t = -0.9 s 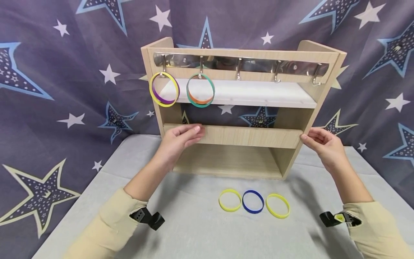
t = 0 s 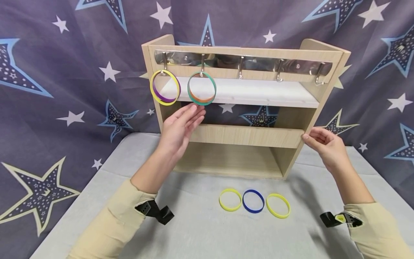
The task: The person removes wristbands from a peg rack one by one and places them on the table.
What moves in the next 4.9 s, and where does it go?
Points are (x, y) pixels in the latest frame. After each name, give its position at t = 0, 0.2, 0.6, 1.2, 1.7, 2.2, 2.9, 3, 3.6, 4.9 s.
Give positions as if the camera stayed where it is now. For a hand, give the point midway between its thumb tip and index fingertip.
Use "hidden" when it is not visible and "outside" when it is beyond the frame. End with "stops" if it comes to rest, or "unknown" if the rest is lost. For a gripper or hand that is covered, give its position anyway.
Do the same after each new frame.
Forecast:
green wristband: (202, 89) (202, 89) (202, 88) (202, 85) (211, 92) (222, 114) (226, 136) (225, 140) (223, 153) (212, 178)
left hand: (193, 106) (193, 105) (194, 104) (193, 97) (197, 102) (205, 119) (211, 135) (210, 138) (207, 152) (198, 176)

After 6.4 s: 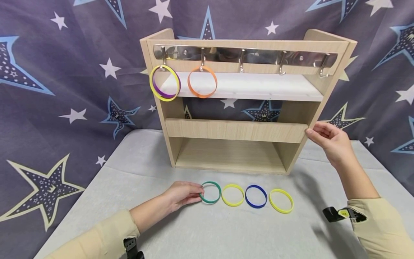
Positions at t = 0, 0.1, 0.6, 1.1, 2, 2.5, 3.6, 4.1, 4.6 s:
left hand: (199, 189) (199, 189) (197, 188) (196, 181) (204, 139) (202, 114) (195, 97) (196, 92) (196, 88)

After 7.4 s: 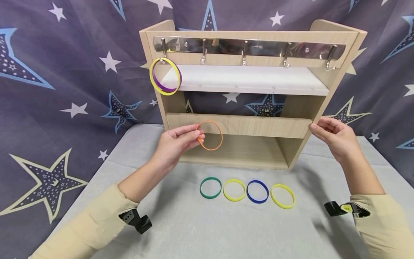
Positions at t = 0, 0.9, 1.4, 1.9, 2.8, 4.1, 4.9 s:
orange wristband: (210, 135) (204, 155) (202, 173) (196, 181) (189, 184) stops
left hand: (195, 130) (191, 149) (191, 165) (186, 174) (180, 177) (174, 154) (169, 119)

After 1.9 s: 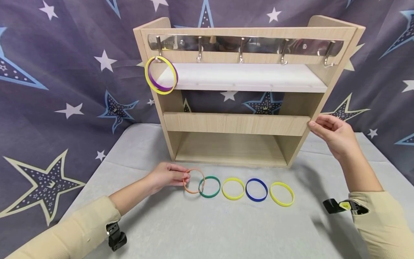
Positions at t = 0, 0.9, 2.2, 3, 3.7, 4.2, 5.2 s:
yellow wristband: (161, 76) (161, 76) (161, 76) (161, 76) (161, 76) (161, 75) (149, 62)
left hand: (185, 174) (179, 176) (172, 153) (165, 118) (162, 98) (158, 90) (145, 77)

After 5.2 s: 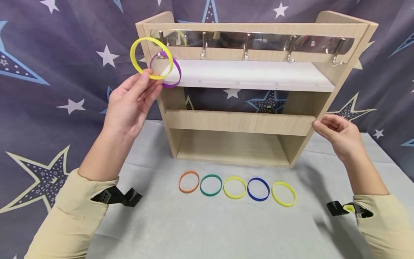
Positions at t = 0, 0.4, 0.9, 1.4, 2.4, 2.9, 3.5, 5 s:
yellow wristband: (151, 58) (145, 59) (144, 68) (148, 87) (164, 110) (170, 118) (176, 136) (170, 168)
left hand: (148, 73) (142, 74) (134, 78) (133, 89) (151, 110) (157, 116) (163, 133) (162, 166)

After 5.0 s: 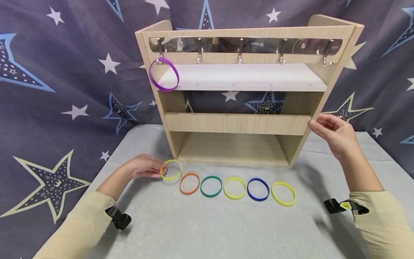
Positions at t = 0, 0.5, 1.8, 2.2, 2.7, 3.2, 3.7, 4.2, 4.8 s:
yellow wristband: (171, 170) (169, 179) stops
left hand: (162, 168) (162, 174) (157, 152) (156, 136) (159, 124) (162, 111) (158, 92) (157, 86) (153, 79)

